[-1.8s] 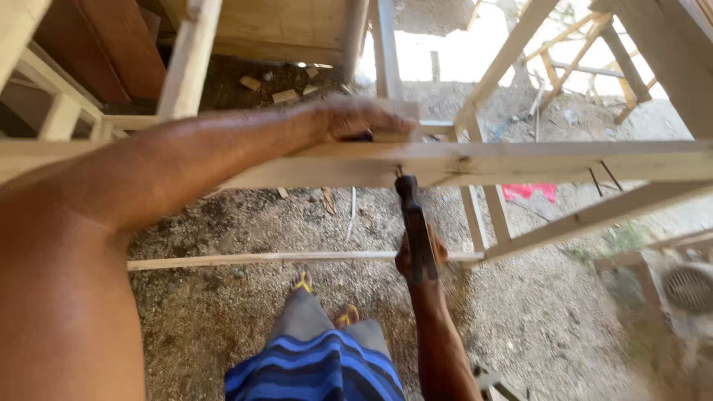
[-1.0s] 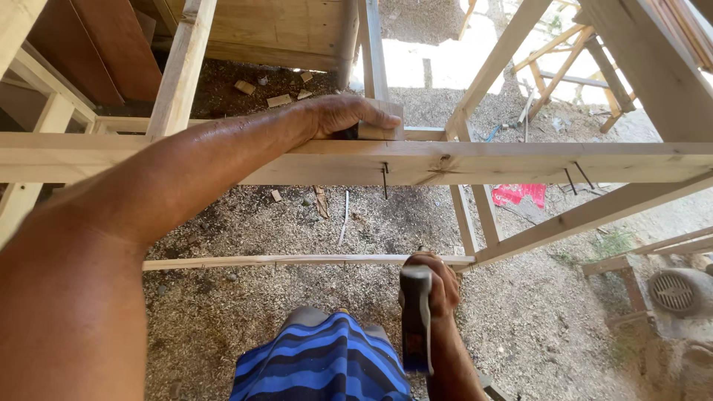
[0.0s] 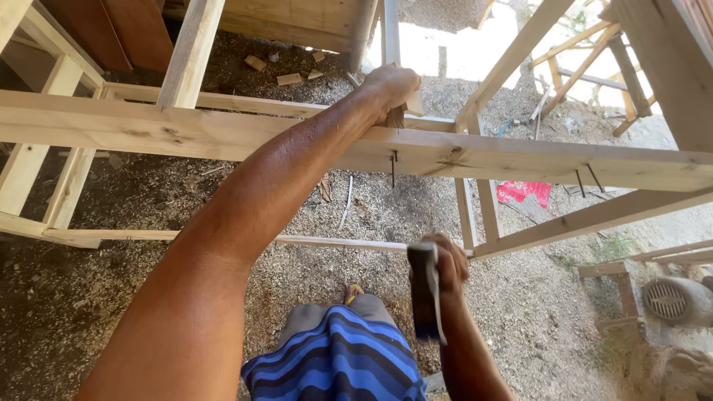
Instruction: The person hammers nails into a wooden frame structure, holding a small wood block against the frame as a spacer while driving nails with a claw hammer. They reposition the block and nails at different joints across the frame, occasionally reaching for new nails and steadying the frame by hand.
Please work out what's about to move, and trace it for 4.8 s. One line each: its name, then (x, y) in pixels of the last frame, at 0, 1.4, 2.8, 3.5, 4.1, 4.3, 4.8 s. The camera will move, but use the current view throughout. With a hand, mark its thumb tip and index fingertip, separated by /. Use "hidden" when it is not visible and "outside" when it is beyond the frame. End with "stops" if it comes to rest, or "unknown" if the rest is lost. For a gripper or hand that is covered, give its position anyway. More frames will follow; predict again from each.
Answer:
claw hammer: (427, 287) (448, 289) (408, 202) (403, 244) (400, 222) (414, 294) (397, 210)
left hand: (414, 82)/(411, 88) (416, 86)/(413, 99) (417, 93)/(414, 106) (421, 78)/(415, 90) stops
right hand: (413, 243)/(420, 241) (434, 220)/(437, 224) (427, 211)/(438, 213) (403, 233)/(404, 236) (405, 235)/(406, 226) (407, 230)/(408, 231) (406, 217)/(411, 216)

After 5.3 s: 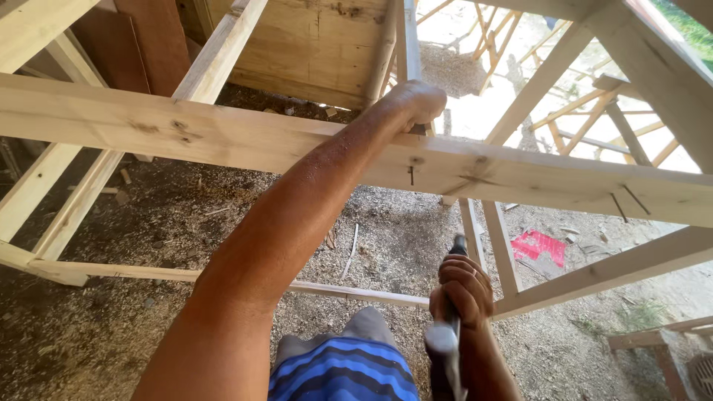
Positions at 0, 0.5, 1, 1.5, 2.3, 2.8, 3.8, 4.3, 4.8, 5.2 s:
claw hammer: (448, 323) (423, 230) (441, 306) (407, 249) (421, 265) (415, 280) (592, 347) outside outside outside
small wood block: (430, 127) hidden hidden hidden hidden hidden (545, 278) (700, 367) outside outside
left hand: (440, 104)/(432, 117) (441, 102)/(433, 116) (438, 105)/(430, 119) (438, 109)/(429, 123) (432, 118)/(424, 132) (424, 128)/(415, 137) (570, 289)/(579, 278) outside outside outside
right hand: (428, 240)/(436, 242) (439, 237)/(439, 237) (436, 236)/(435, 243) (423, 238)/(428, 242) (422, 239)/(428, 237) (428, 253)/(427, 255) (586, 369)/(575, 335) outside outside outside

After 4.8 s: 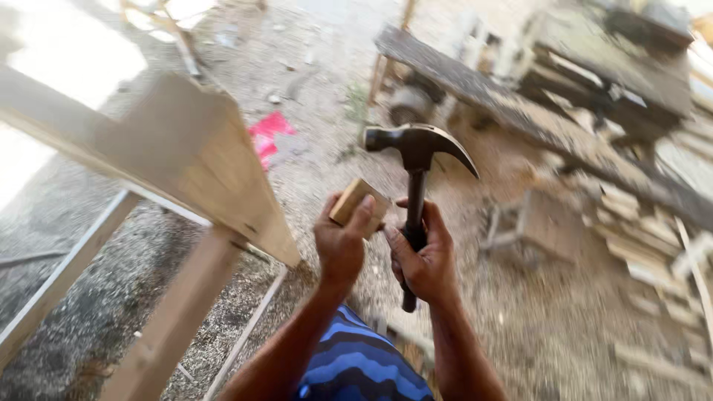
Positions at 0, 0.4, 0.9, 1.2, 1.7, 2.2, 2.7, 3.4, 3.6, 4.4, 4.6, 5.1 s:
claw hammer: (416, 195) (341, 79) outside outside outside outside outside outside outside outside outside outside
small wood block: (361, 206) (314, 125) (230, 20) (139, 29) outside outside outside outside outside outside outside outside
left hand: (365, 201)/(364, 195) (318, 115)/(313, 117) (225, 8)/(223, 14) (132, 16)/(132, 23) outside outside outside outside outside outside outside outside
right hand: (389, 232)/(400, 207) (338, 114)/(335, 93) outside outside outside outside outside outside outside outside outside outside

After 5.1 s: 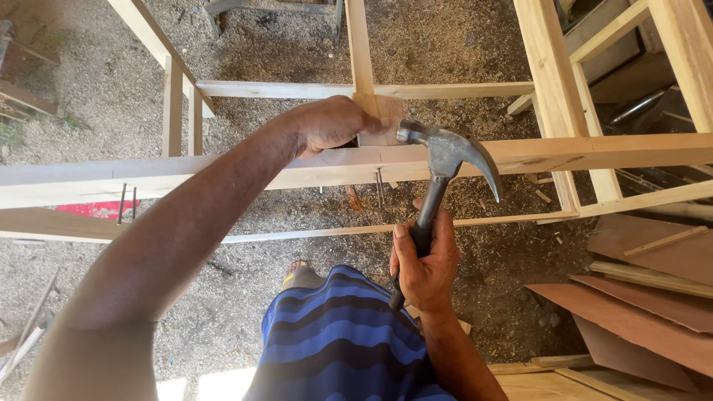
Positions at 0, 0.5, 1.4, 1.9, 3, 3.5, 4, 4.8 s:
claw hammer: (436, 194) (428, 197) (404, 244) (395, 240) (403, 269) (402, 267) (401, 245) (422, 303)
left hand: (392, 128)/(384, 138) (388, 138)/(381, 139) (387, 133)/(381, 133) (390, 135)/(383, 128) (389, 136)/(386, 125) (389, 139)/(391, 126) (390, 140)/(386, 123) (389, 138)/(385, 126)
right hand: (400, 228)/(412, 204) (397, 225)/(406, 203) (402, 253)/(401, 237) (389, 246)/(391, 235) (397, 258)/(401, 253) (391, 251)/(396, 244) (390, 242)/(397, 237) (412, 269)/(413, 267)

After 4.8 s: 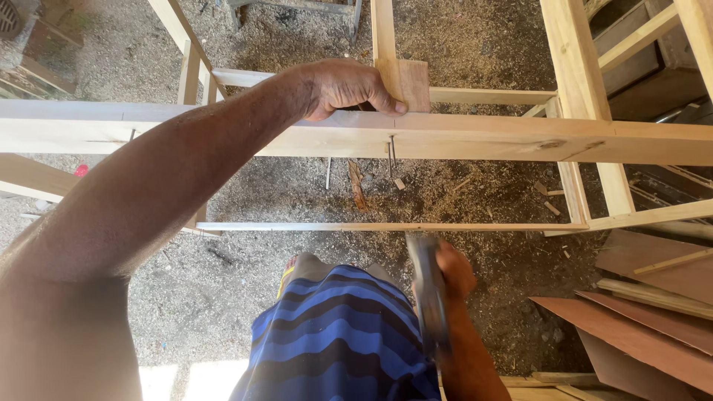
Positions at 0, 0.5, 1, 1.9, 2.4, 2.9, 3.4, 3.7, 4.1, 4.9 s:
claw hammer: (430, 290) (406, 259) (408, 219) (409, 227) (433, 304) (421, 284) (403, 213) (407, 203) (415, 270) (435, 215)
small wood block: (403, 86) (404, 86) (402, 86) (404, 86) (406, 85) (404, 87) (404, 84) (401, 81) (406, 53) (396, 20)
left hand: (406, 114)/(401, 106) (405, 118)/(408, 108) (403, 117)/(397, 101) (407, 115)/(402, 103) (404, 118)/(399, 102) (403, 119)/(406, 106) (403, 119)/(407, 107) (402, 114)/(405, 111) (406, 57)/(399, 60) (404, 66)/(382, 32)
right hand: (421, 253)/(422, 253) (419, 264)/(415, 237) (417, 235)/(414, 221) (410, 232)/(412, 225) (436, 270)/(431, 256) (420, 245)/(416, 233) (417, 233)/(416, 223) (421, 230)/(422, 218) (432, 274)/(429, 238) (429, 229)/(430, 227)

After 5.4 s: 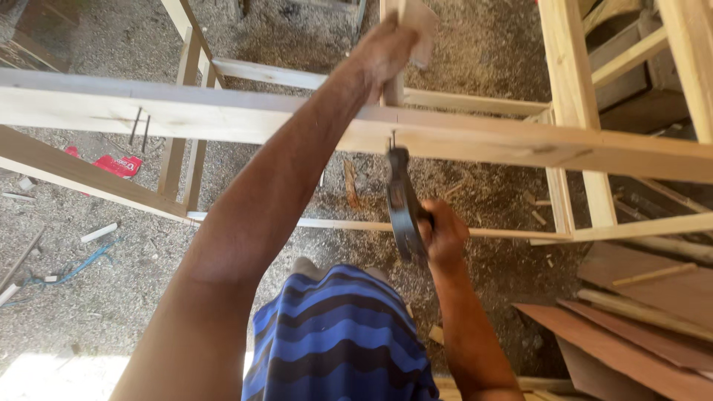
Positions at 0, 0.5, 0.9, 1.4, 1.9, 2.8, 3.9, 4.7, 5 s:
claw hammer: (407, 207) (420, 262) (443, 297) (419, 183) (441, 291) (432, 178) (413, 184) (425, 225) (410, 245)
small wood block: (419, 29) (425, 24) (424, 23) (423, 20) (423, 23) (423, 21) (422, 20) stops
left hand: (420, 43)/(418, 33) (424, 38)/(416, 22) (415, 49)/(414, 29) (416, 32)/(414, 28) (424, 45)/(412, 39) (419, 38)/(414, 27) (420, 44)/(412, 37) (422, 45)/(413, 40) (415, 58)/(410, 44)
right hand: (423, 227)/(421, 216) (439, 244)/(439, 227) (457, 260)/(452, 227) (443, 220)/(457, 204) (449, 226)/(459, 214) (441, 192)/(455, 182) (434, 203)/(453, 188) (445, 226)/(461, 202) (428, 252)/(446, 217)

